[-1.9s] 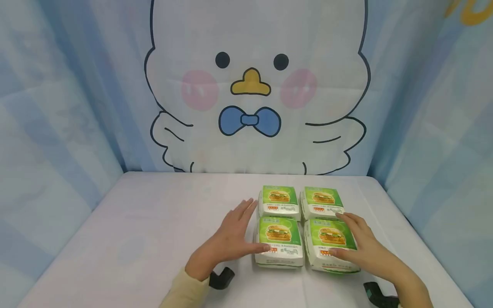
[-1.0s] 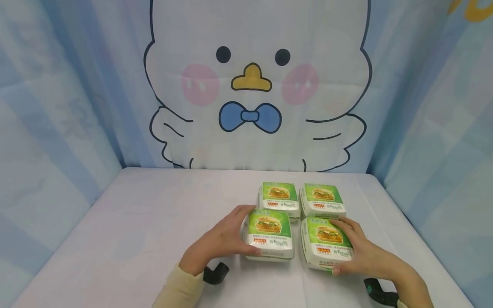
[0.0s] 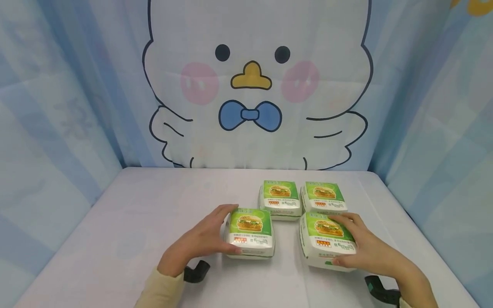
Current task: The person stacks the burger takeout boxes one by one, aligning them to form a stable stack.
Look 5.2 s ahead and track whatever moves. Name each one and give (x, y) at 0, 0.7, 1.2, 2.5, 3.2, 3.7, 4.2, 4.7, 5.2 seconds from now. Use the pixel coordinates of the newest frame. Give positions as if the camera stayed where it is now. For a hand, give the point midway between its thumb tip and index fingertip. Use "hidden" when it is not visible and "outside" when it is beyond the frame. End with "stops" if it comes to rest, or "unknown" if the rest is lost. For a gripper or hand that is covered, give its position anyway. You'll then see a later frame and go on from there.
green and white burger box: (250, 233) (246, 237) (246, 238) (247, 250) stops
green and white burger box: (327, 240) (311, 224) (296, 221) (251, 227) stops
left hand: (242, 227) (239, 231) (239, 230) (239, 227) (233, 226) (236, 221) (238, 219) stops
right hand: (328, 234) (313, 220) (298, 217) (262, 229) (262, 228) (281, 210) (313, 192) (324, 196) (318, 206)

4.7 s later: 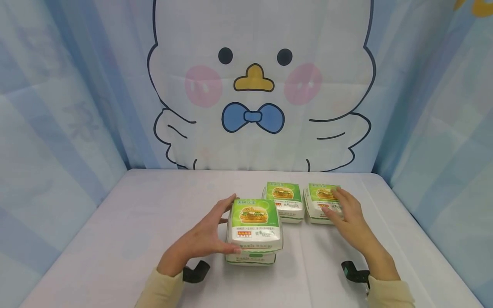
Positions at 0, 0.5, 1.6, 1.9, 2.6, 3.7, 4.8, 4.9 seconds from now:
green and white burger box: (327, 204) (328, 207) (331, 219) (332, 220) (334, 206) (301, 202) (261, 206) (260, 207)
right hand: (327, 198) (321, 208) (332, 215) (335, 216) (340, 203) (310, 197) (280, 205) (280, 206)

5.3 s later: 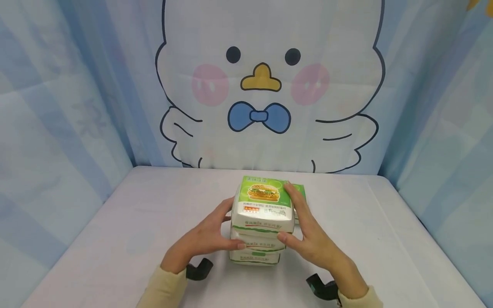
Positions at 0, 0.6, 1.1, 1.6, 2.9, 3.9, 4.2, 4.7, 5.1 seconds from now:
green and white burger box: (292, 204) (292, 204) (292, 204) (292, 204) (292, 204) (286, 201) (286, 201) (288, 192) (291, 187)
left hand: (248, 218) (246, 216) (242, 213) (241, 203) (246, 201) unknown
right hand: (282, 208) (281, 210) (280, 210) (293, 206) (297, 195) (292, 200) (292, 200) (298, 195) (305, 189)

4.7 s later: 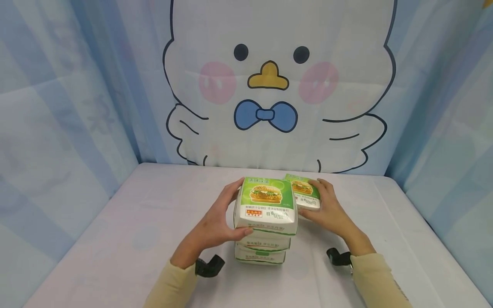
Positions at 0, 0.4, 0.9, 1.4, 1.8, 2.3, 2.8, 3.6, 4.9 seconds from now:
green and white burger box: (300, 195) (305, 190) (314, 179) (320, 173) (322, 169) (315, 167) (302, 170) (280, 180) (275, 181)
right hand: (304, 195) (311, 189) (320, 180) (326, 171) (329, 166) (323, 164) (310, 168) (297, 173) (293, 174)

